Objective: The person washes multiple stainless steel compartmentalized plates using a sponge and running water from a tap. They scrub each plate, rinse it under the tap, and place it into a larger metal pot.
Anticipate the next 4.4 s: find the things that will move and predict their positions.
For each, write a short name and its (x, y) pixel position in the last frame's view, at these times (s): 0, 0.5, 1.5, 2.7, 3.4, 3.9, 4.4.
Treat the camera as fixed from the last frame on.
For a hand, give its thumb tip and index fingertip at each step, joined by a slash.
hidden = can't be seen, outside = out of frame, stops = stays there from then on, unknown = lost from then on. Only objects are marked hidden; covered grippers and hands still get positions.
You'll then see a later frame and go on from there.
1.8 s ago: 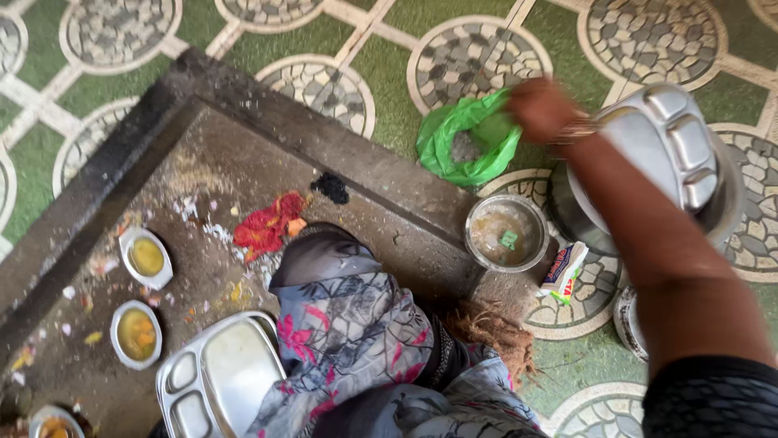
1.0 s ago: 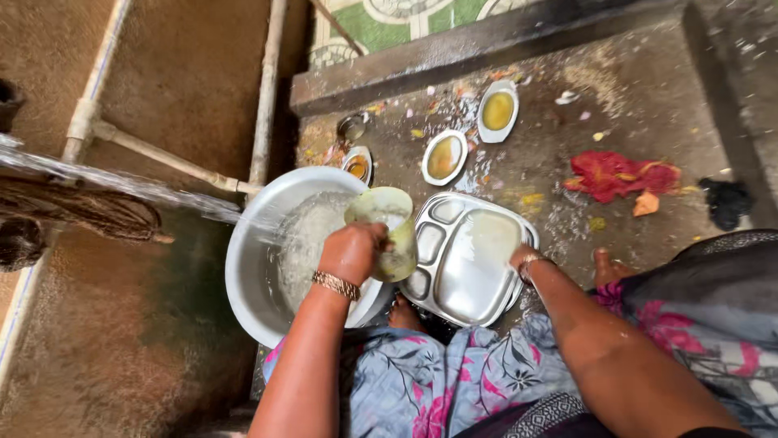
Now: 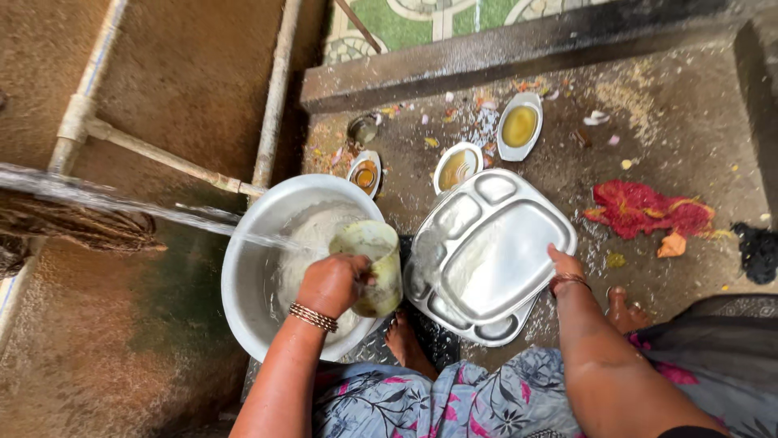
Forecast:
steel compartment plate: (492, 247) (486, 192) (505, 259) (523, 256) (524, 256) (496, 305) (504, 333)
pale yellow plastic mug: (368, 265) (387, 276) (431, 342) (436, 332) (427, 320) (419, 306) (432, 313)
left hand: (371, 277)/(363, 274) (390, 284)/(382, 279) (443, 329)/(442, 321) (447, 341)/(438, 320) (445, 316)/(432, 296) (443, 297)/(424, 267) (463, 295)/(442, 264)
right hand: (543, 230)/(537, 234) (524, 177)/(527, 175) (468, 301)/(450, 276) (509, 297)/(484, 262) (495, 260)/(487, 241) (482, 204)/(499, 193) (459, 248)/(462, 237)

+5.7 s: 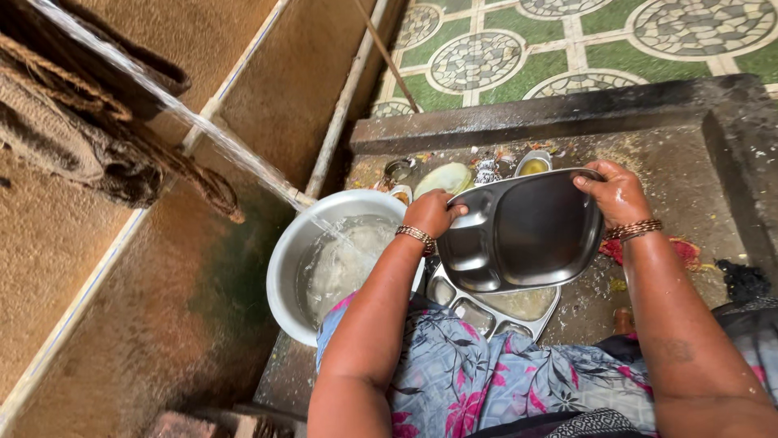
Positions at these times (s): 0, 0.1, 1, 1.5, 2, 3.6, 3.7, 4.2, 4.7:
steel compartment plate: (520, 231) (520, 233) (504, 254) (491, 257) (499, 254) hidden hidden hidden outside
pale yellow plastic mug: (442, 185) (441, 186) (500, 184) (577, 170) (521, 129) hidden hidden hidden hidden
left hand: (465, 210)/(455, 202) (468, 212)/(459, 207) (462, 173)/(459, 157) (512, 168)/(523, 166) (454, 152)/(463, 145) unknown
right hand: (577, 179)/(580, 172) (570, 187)/(573, 181) (547, 237)/(549, 240) (523, 244)/(525, 252) (530, 244)/(533, 250) unknown

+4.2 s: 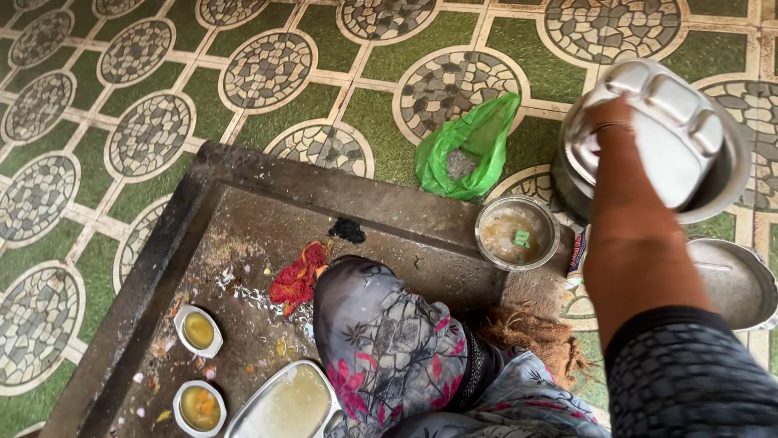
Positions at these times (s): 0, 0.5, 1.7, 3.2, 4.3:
steel compartment plate: (650, 134) (575, 180) hidden hidden hidden
steel compartment plate: (286, 405) (286, 405) (271, 437) (171, 385) (237, 402)
right hand: (584, 107)/(618, 87) (235, 199)/(241, 184) (307, 408)/(318, 396) (165, 357)/(167, 355) outside/(214, 435)

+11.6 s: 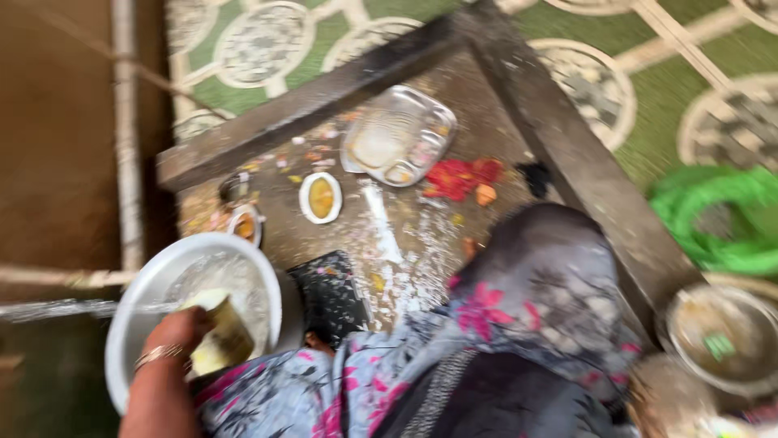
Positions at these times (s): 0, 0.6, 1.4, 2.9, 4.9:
steel compartment plate with food residue: (400, 135) (400, 135) (401, 126) (350, 197) (357, 169)
pale yellow plastic mug: (216, 331) (249, 334) (270, 344) (325, 283) hidden
left hand: (209, 318)/(209, 323) (247, 323)/(250, 318) (270, 330)/(271, 333) (335, 270)/(340, 252) unknown

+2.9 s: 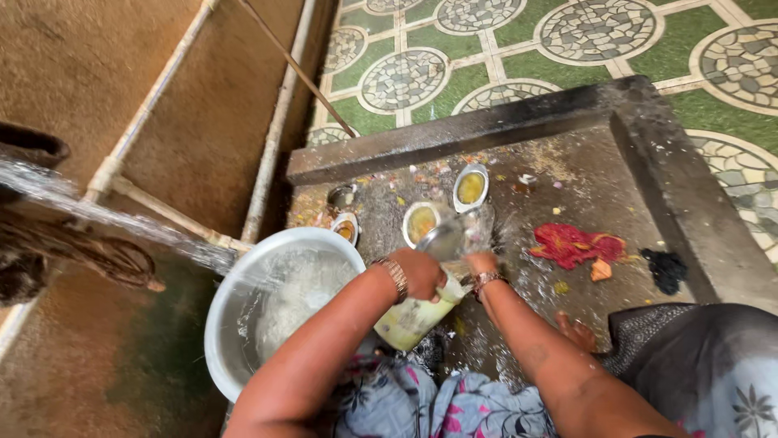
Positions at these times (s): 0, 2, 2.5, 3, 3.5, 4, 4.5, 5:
steel compartment plate with food residue: (457, 237) (466, 213) (463, 217) (470, 214) (464, 192) (432, 259) (413, 256) (465, 258)
pale yellow plastic mug: (419, 311) hidden (309, 328) stops
red mesh scrubbing cloth: (576, 245) (576, 245) (576, 245) (576, 245) (576, 245) (576, 245) (576, 245) (560, 256)
right hand: (458, 247)/(460, 249) (481, 191)/(490, 194) (480, 199)/(490, 200) (477, 195)/(488, 198) (456, 147)/(460, 141) (680, 221)/(683, 199) (599, 293)/(595, 259) (568, 259)/(571, 258)

